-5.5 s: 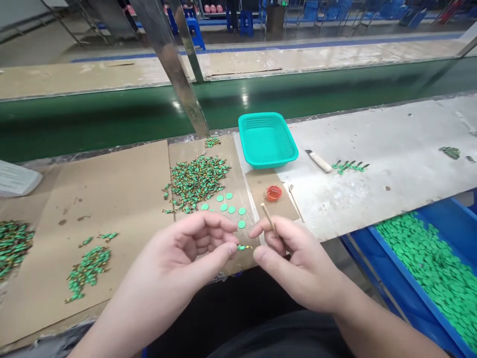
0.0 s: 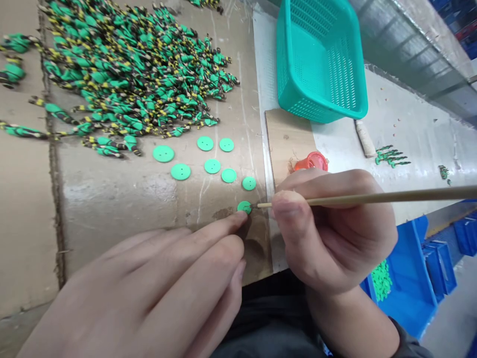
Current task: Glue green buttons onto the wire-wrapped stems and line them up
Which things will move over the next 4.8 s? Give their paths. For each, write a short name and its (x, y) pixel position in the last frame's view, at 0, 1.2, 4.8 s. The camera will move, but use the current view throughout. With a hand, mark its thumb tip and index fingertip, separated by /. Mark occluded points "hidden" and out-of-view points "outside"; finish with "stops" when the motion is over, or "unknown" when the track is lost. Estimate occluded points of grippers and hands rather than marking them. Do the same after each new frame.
thin wooden glue brush: (365, 199) (376, 192) (387, 210)
right hand: (276, 196)/(277, 220) (279, 199)/(280, 221) (276, 215)/(287, 230)

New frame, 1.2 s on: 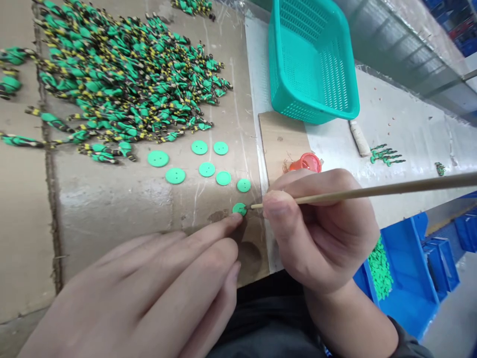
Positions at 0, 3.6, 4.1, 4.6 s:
thin wooden glue brush: (364, 192) (369, 210) (376, 214) hidden
right hand: (272, 200)/(272, 222) (267, 216)/(275, 231) (277, 212)/(291, 229) (452, 247)/(467, 247)

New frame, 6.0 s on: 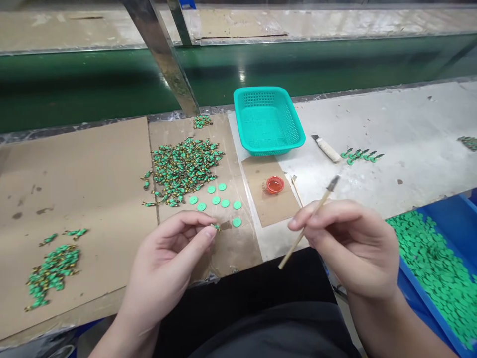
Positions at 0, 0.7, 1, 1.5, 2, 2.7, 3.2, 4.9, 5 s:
thin wooden glue brush: (309, 222) (285, 198) (288, 200) (291, 199) (291, 198) (244, 181) (251, 186) (222, 194) (214, 197)
right hand: (306, 230)/(312, 220) (263, 219)/(264, 221) (263, 222)/(263, 221) (263, 220)/(262, 221) (264, 220)/(262, 222) (249, 216)/(246, 222) (242, 201)/(263, 210) (233, 209)/(243, 226) (233, 211)/(239, 226)

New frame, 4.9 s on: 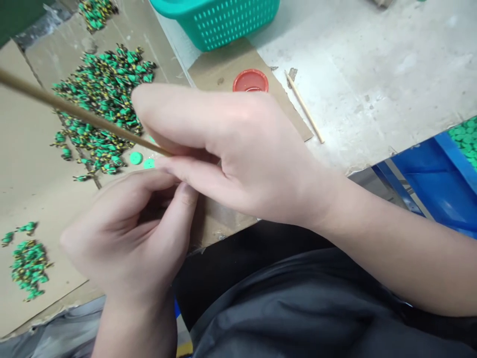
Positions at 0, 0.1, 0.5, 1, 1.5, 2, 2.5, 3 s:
thin wooden glue brush: (78, 113) (62, 126) (142, 81) hidden (94, 104) (175, 66) hidden (362, 165)
green and gold stem figure: hidden hidden hidden hidden hidden (195, 179) (173, 185) hidden
round green button: hidden hidden hidden hidden hidden (206, 178) (195, 185) (127, 238)
left hand: (190, 183)/(187, 184) (187, 182)/(188, 185) (195, 178)/(196, 178) (191, 179)/(191, 180) (190, 179)/(195, 185) (193, 179)/(198, 177) (180, 184)/(168, 181) (88, 211)/(109, 212)
right hand: (167, 153)/(187, 179) (172, 159)/(184, 181) (180, 146)/(207, 173) unknown

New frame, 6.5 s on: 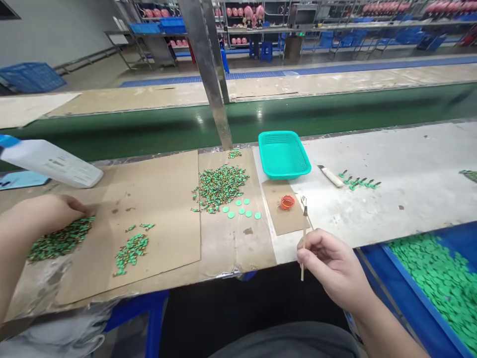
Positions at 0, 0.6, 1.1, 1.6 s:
thin wooden glue brush: (304, 239) (301, 248) (307, 269) (275, 251)
green and gold stem figure: hidden hidden (194, 236) (240, 250)
right hand: (295, 249)/(300, 260) (293, 258)/(295, 245) (287, 257)/(281, 269) (240, 256)/(244, 264)

